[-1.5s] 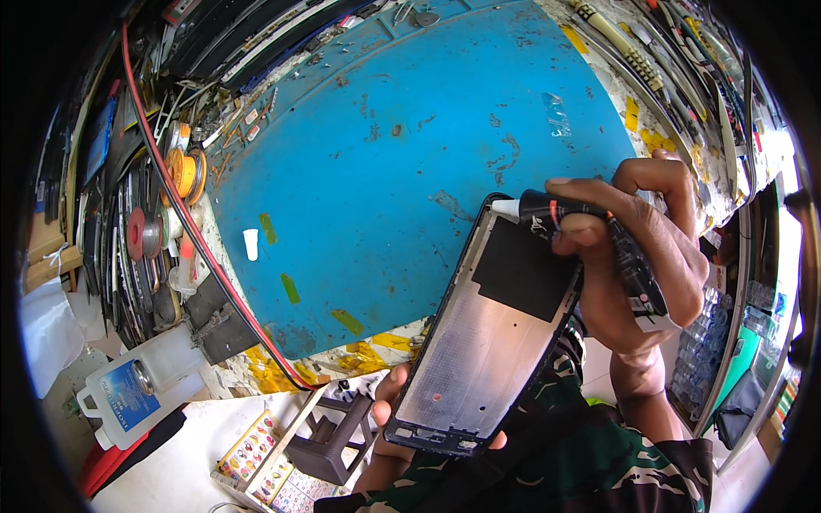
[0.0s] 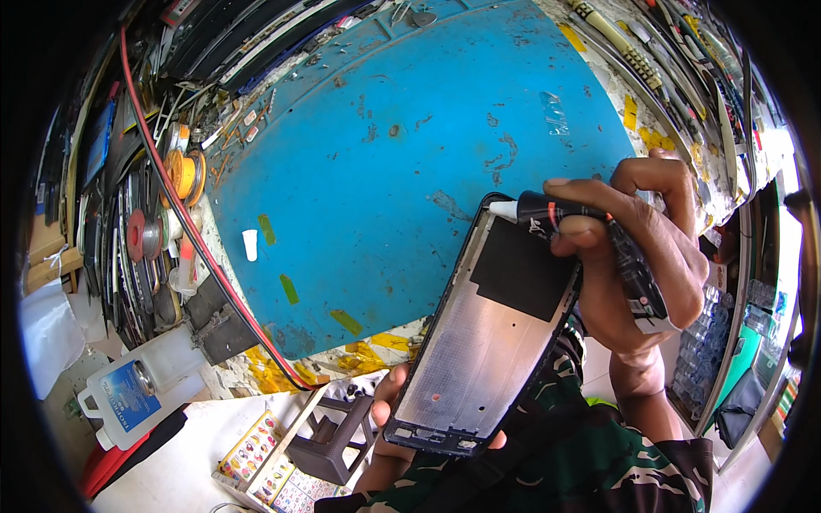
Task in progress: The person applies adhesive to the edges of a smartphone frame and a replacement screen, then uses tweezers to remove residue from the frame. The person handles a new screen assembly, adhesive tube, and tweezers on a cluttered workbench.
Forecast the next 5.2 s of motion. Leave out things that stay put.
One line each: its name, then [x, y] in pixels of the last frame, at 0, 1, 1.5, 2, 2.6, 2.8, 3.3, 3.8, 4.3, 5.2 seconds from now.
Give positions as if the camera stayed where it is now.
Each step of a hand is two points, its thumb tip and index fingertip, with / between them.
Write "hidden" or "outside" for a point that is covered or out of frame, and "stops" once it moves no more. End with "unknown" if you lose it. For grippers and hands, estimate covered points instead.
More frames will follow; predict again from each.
black adhesive tube with white nozzle: [603, 224] [589, 242] [585, 252] [580, 265] [579, 278] [592, 253] [604, 228] [608, 218] [613, 218] [589, 253]
left hand: [475, 402]/[450, 374] [474, 402]/[450, 379] [472, 401]/[448, 378] [470, 399]/[447, 378] [469, 398]/[447, 378] [467, 396]/[445, 377] [464, 396]/[443, 378] [464, 394]/[444, 377] [463, 392]/[443, 378] [459, 390]/[440, 377]
right hand: [548, 215]/[565, 166] [531, 249]/[551, 196] [523, 268]/[546, 209] [517, 285]/[537, 217] [514, 293]/[535, 225] [524, 269]/[546, 212] [546, 221]/[565, 175] [554, 210]/[569, 166] [562, 210]/[577, 165] [524, 266]/[546, 208]

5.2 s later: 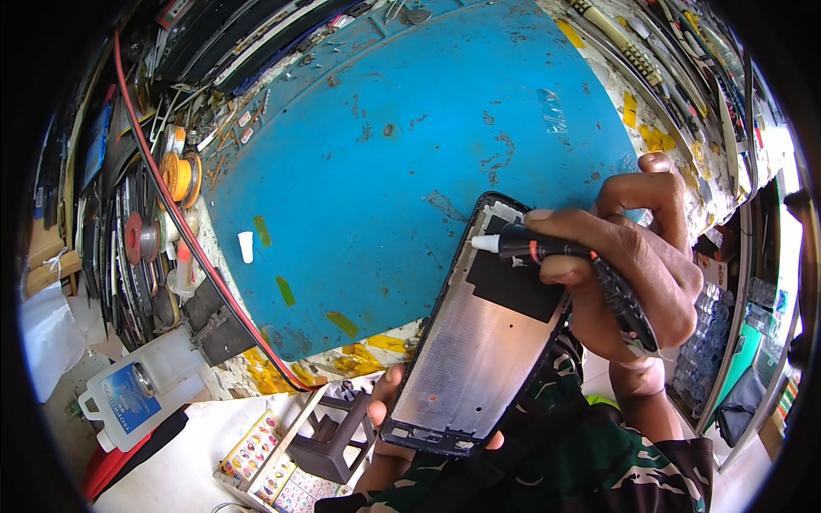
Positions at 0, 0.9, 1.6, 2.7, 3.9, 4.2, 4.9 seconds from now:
black smartphone frame with silver plate: [481, 324] hidden hidden hidden [406, 393] [404, 384] [455, 272]
black adhesive tube with white nozzle: [588, 254] [584, 266] [702, 260] [734, 213] [740, 221] [735, 216] [638, 117]
right hand: [521, 267]/[543, 208] [515, 283]/[536, 218] [688, 311]/[646, 215] [751, 239]/[716, 161] [752, 226]/[705, 154] [746, 224]/[703, 156] [603, 181]/[620, 97]

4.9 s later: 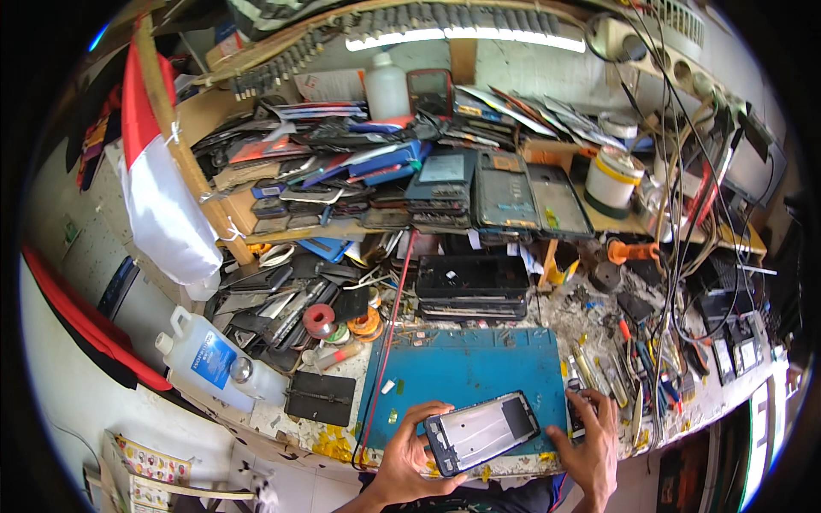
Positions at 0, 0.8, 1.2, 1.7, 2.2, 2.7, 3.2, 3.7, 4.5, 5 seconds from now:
orange Meetoo screen pouch: [385, 123] [385, 123] [381, 126] [416, 110] [453, 130] [410, 448] outside outside [412, 503] [338, 344]
replacement screen with orange flex cable: hidden hidden hidden hidden hidden hidden [441, 510] [483, 502] [560, 478] [588, 477]
left hand: [464, 481]/[443, 407] [443, 465]/[434, 394] [445, 465]/[439, 401] [447, 466]/[439, 401] [443, 464]/[432, 401] [340, 445]/[448, 412] outside/[467, 500] outside outside/[414, 463] [339, 367]/[293, 303]
right hand: [552, 432]/[574, 396] [401, 156]/[408, 139] [397, 132]/[402, 123] [425, 91]/[436, 96] [499, 145]/[491, 133] [452, 508]/[474, 485] outside/[468, 496] outside outside/[617, 384] outside/[639, 376]

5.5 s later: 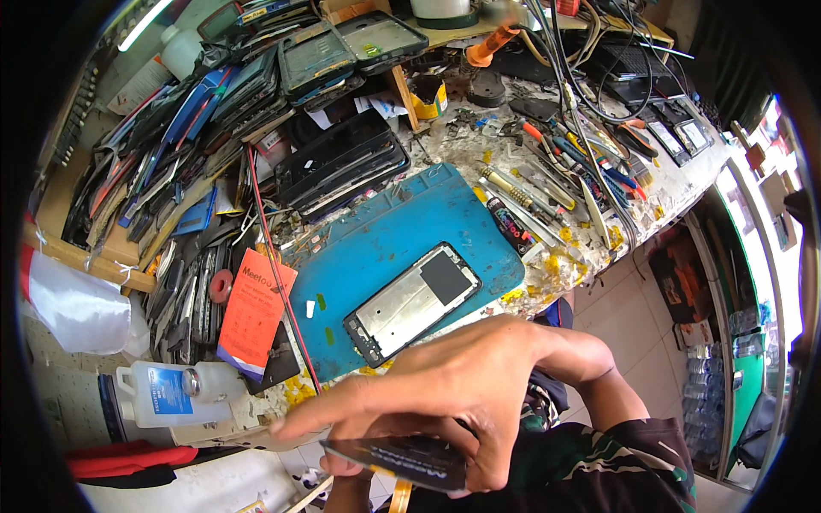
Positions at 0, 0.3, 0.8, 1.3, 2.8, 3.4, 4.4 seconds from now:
replacement screen with orange flex cable: [395, 459] [285, 384] [293, 426] [302, 435] [313, 437] [361, 445] [306, 447]
left hand: [307, 473]/[349, 364] [267, 444]/[333, 343] [309, 434]/[298, 343] [329, 444]/[311, 355] [344, 439]/[327, 352] [403, 408]/[352, 377] [334, 437]/[288, 393]
right hand: [470, 486]/[301, 417] [427, 363]/[375, 254] [385, 380]/[380, 353] [393, 380]/[390, 357] [405, 379]/[397, 354] [391, 361]/[388, 320] [417, 399]/[400, 392]

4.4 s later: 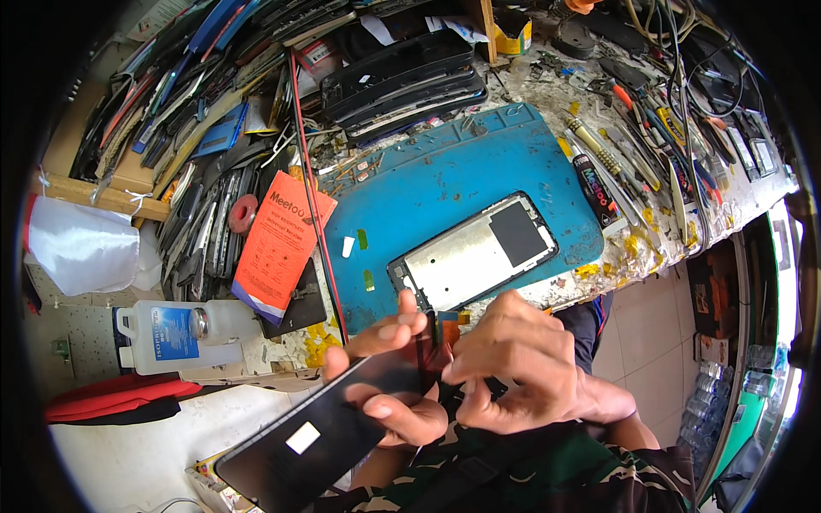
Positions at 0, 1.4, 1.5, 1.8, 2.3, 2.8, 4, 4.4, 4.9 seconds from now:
black adhesive tube with white nozzle: [595, 190] [589, 183] [610, 178] [684, 194] [648, 285] [583, 288] [562, 301] [558, 301] [554, 306]
replacement screen with orange flex cable: [331, 430] [397, 257] [403, 262] [438, 282] [497, 312] [507, 322] [509, 334] stops
left hand: [364, 416]/[314, 362] [327, 256]/[459, 222] [330, 258]/[464, 226] [358, 284]/[495, 250] [447, 330]/[551, 305] [446, 345]/[544, 341] [464, 367]/[534, 339] [446, 364]/[548, 364] [432, 351]/[542, 338]
right hand: [469, 377]/[455, 370] [604, 181]/[597, 153] [615, 176]/[607, 153] [697, 207]/[687, 130] [682, 251]/[644, 260] [538, 313]/[537, 258] [511, 316]/[524, 261] [510, 318]/[519, 265] [513, 344]/[515, 273]

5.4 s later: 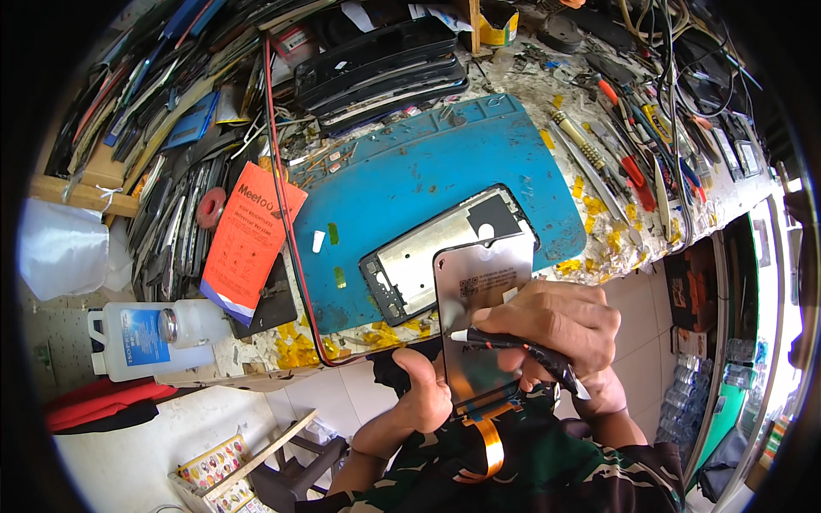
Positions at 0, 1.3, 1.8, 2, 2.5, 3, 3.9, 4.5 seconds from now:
black adhesive tube with white nozzle: [526, 346] [536, 347] [521, 424] [517, 427] [509, 423] [506, 422] [543, 388] [540, 381]
replacement screen with orange flex cable: [482, 321] [477, 317] [440, 304] [441, 305] [439, 305] [439, 305] [379, 302] [377, 303]
left hand: [408, 345]/[521, 325] [388, 335]/[484, 300] [366, 306]/[496, 266] [369, 302]/[496, 260] [354, 309]/[499, 269] [369, 305]/[485, 256] [305, 320]/[423, 254] [302, 318]/[423, 253]
right hand: [487, 359]/[482, 319] [489, 366]/[487, 326] [494, 417]/[475, 401] [488, 422]/[471, 406] [474, 433]/[465, 402] [473, 429]/[461, 401] [522, 429]/[514, 367] [510, 409]/[513, 361]

